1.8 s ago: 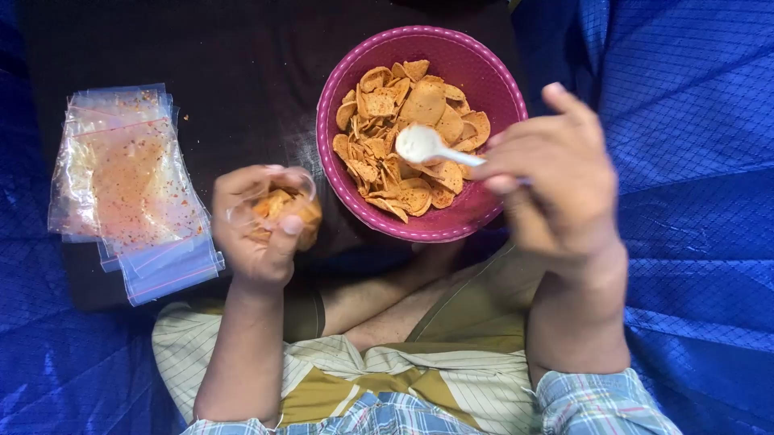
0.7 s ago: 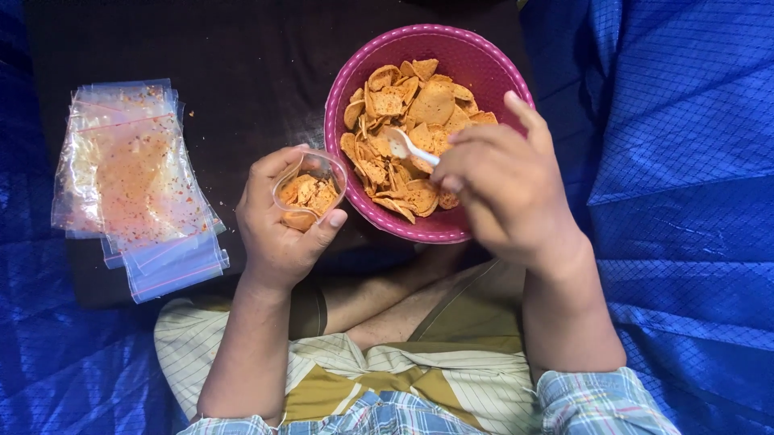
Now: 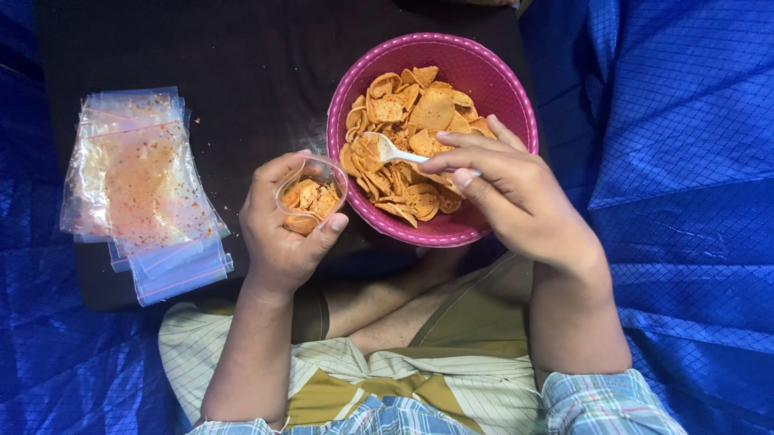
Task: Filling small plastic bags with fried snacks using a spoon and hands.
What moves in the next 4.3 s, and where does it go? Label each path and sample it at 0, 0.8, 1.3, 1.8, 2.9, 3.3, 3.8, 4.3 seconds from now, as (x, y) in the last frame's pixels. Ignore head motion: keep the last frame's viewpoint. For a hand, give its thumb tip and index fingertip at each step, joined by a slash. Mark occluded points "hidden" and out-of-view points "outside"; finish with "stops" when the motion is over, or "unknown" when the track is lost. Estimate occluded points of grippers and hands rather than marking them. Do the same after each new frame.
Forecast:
white plastic spoon: (397, 153) (431, 152) (386, 181) (469, 109) (449, 139) (431, 137) (426, 139) (451, 120)
left hand: (342, 215)/(303, 159) (344, 249)/(311, 156) (354, 252)/(314, 154) (364, 231)/(315, 155) (364, 227)/(314, 155) stops
right hand: (453, 176)/(426, 170) (517, 166)/(475, 163) (468, 238)/(437, 222) (559, 119)/(545, 104) (495, 152)/(483, 157) (469, 151)/(455, 160) (465, 157)/(444, 169) (507, 109)/(489, 108)

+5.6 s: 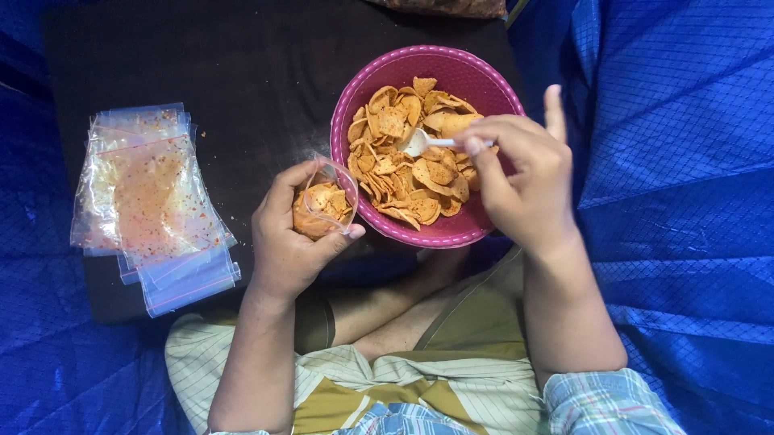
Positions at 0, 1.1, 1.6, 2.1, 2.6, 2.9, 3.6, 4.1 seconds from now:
white plastic spoon: (433, 141) (444, 143) (427, 173) (461, 155) (507, 132) (515, 132) (524, 148) (502, 202)
left hand: (362, 229)/(319, 165) (361, 227)/(320, 166) (362, 222)/(323, 169) (352, 213)/(315, 167) (345, 210)/(316, 166) (340, 209)/(311, 165) (344, 212)/(314, 166) (355, 205)/(317, 159)
right hand: (469, 136)/(457, 144) (488, 124)/(475, 137) (453, 160)/(439, 169) (525, 129)/(502, 130) (573, 111)/(553, 109) (578, 114)/(556, 116) (601, 113)/(576, 113) (552, 138)/(526, 160)

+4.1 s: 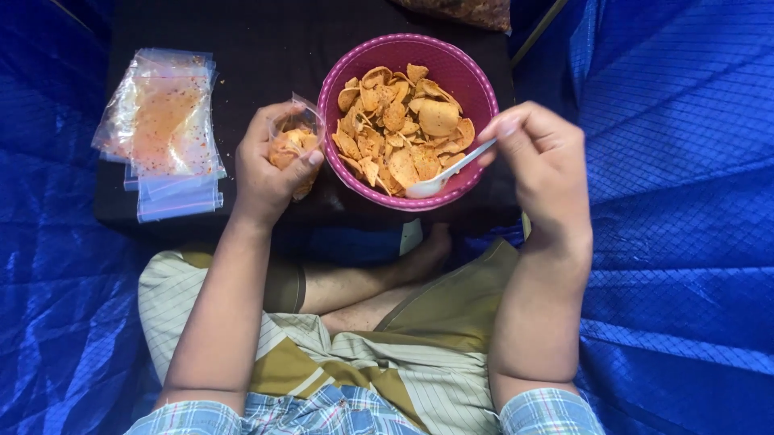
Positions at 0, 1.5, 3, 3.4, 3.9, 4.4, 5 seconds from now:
white plastic spoon: (452, 169) (421, 107) (389, 126) (383, 121) (389, 121) (439, 103) (440, 95)
right hand: (500, 113)/(479, 134) (469, 106)/(465, 118) (412, 132)/(401, 146) (419, 142)/(407, 145) (431, 146)/(422, 151) (486, 135)/(488, 135) (487, 121)/(487, 124)

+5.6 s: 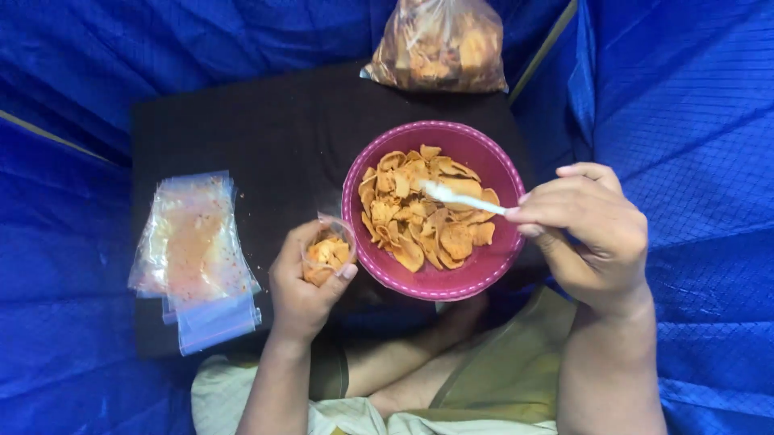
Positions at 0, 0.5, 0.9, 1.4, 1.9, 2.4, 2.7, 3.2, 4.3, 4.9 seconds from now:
white plastic spoon: (467, 201) (407, 263) (436, 216) (463, 208) (435, 218) (442, 221) (430, 222) (426, 219) (381, 249) (492, 196)
right hand: (520, 217)/(511, 221) (438, 272)/(429, 275) (472, 239)/(463, 240) (520, 220)/(508, 220) (465, 234)/(465, 235) (474, 235)/(472, 237) (450, 243)/(450, 243) (467, 224)/(460, 224) (442, 267)/(431, 273) (551, 175)/(557, 162)

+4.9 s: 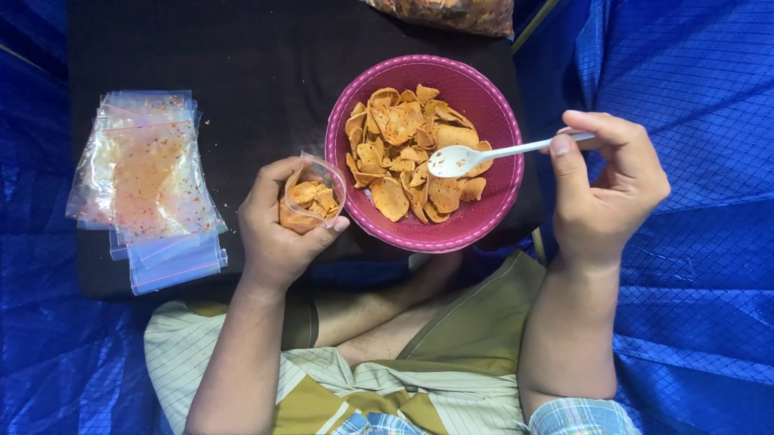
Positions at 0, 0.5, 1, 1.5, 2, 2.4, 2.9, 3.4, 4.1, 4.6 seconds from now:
white plastic spoon: (496, 152) (463, 154) (495, 185) (473, 206) (487, 194) (499, 162) (475, 202) (496, 171) (484, 187) (487, 177)
right hand: (563, 133)/(572, 119) (507, 152)/(512, 157) (568, 155)/(544, 166) (500, 190)/(488, 214) (525, 181)/(512, 193) (562, 169)/(541, 175) (505, 175)/(491, 196) (560, 170)/(536, 175) (532, 183)/(508, 194) (519, 167)/(509, 183)

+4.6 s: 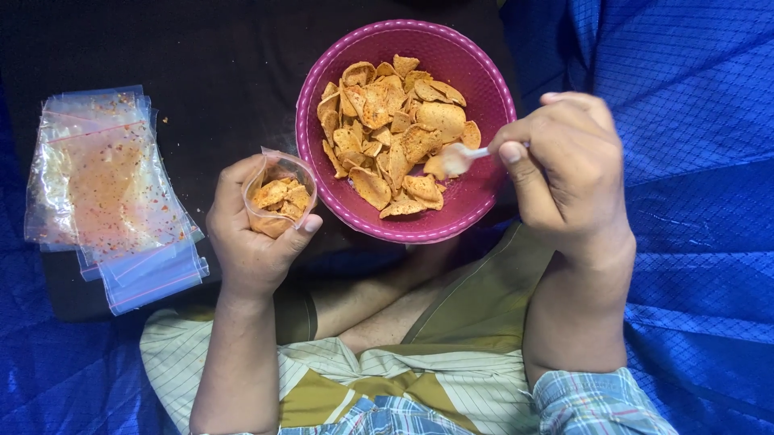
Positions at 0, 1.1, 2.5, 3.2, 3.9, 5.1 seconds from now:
white plastic spoon: (473, 153) (485, 154) (470, 154) (494, 141) (369, 163) (497, 71)
left hand: (317, 217)/(271, 161) (316, 217)/(270, 159) (316, 212)/(271, 157) (325, 214)/(273, 154) (337, 232)/(283, 162) (327, 200)/(276, 147)
right hand: (508, 140)/(498, 158) (520, 115)/(507, 138) (499, 110)/(490, 125) (544, 74)/(524, 98) (445, 179)/(440, 155) (529, 112)/(527, 82)

